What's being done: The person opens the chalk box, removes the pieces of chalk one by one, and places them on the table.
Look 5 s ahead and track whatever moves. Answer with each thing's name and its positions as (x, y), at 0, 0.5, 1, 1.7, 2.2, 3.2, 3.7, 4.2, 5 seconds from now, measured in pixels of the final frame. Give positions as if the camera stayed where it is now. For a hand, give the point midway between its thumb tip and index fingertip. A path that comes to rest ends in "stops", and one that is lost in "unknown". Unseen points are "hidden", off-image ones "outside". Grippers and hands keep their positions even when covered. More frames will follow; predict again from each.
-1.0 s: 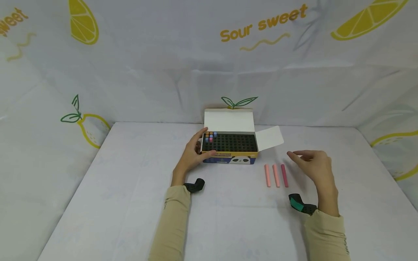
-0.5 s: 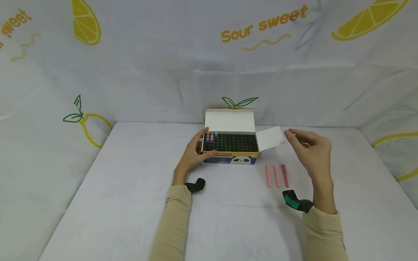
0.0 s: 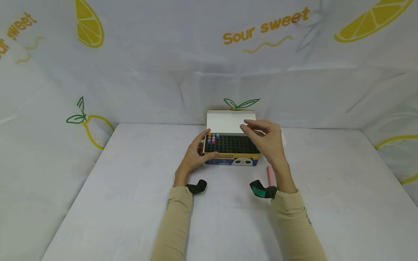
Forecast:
blue chalk stick: (217, 136) (218, 135) (218, 135) (218, 135) (217, 129) (222, 134) (235, 144) (268, 153) (297, 177)
right hand: (249, 125) (222, 133) (223, 137) (222, 136) (222, 128) (228, 127) (241, 139) (275, 148) (302, 167)

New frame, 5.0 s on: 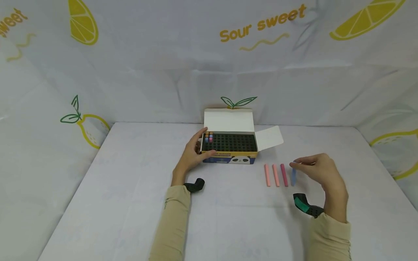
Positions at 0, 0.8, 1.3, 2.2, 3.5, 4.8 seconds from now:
right hand: (299, 164) (295, 166) (295, 167) (296, 163) (244, 134) (215, 141)

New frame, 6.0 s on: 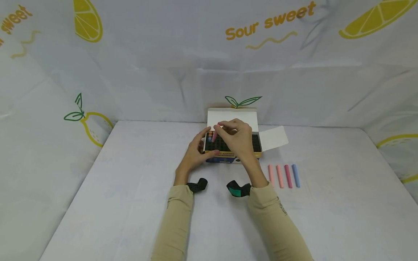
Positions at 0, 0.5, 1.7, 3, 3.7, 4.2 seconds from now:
dark pink chalk stick: (215, 135) (224, 140) (288, 161) (304, 177) stops
right hand: (221, 126) (230, 133) (296, 152) (307, 165) stops

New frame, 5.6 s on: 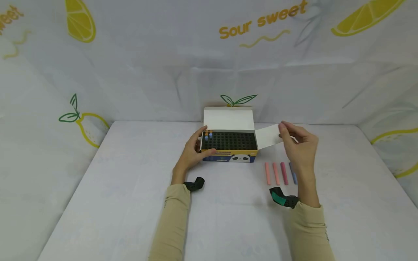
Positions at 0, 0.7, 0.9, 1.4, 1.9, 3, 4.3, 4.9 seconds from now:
blue chalk stick: (210, 135) (210, 135) (210, 135) (210, 135) (210, 135) (210, 131) (226, 139) (250, 147)
right hand: (287, 125) (220, 127) (214, 130) (214, 134) (214, 135) (213, 133) (232, 135) (256, 144)

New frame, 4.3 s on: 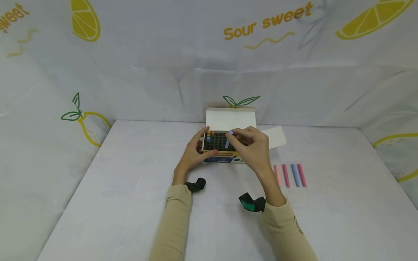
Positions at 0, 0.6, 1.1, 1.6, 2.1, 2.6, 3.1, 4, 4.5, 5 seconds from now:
blue chalk stick: (229, 140) (253, 149) (278, 152) (301, 161) (312, 174) stops
right hand: (234, 136) (259, 146) (284, 147) (306, 156) (319, 165) (314, 164) (314, 167) (326, 151) (320, 139) (272, 125)

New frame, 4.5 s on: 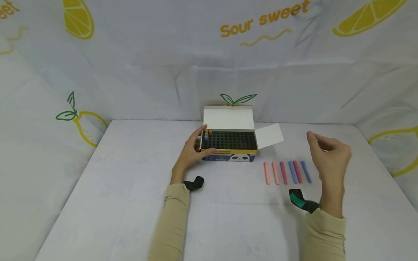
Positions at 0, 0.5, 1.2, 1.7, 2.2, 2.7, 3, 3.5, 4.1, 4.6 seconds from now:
orange chalk stick: (210, 131) (210, 131) (210, 131) (211, 131) (210, 131) (210, 126) (207, 126) (213, 124) (226, 131) (242, 141)
right hand: (316, 136) (269, 123) (221, 130) (215, 133) (215, 132) (214, 126) (212, 126) (217, 120) (231, 127) (247, 137)

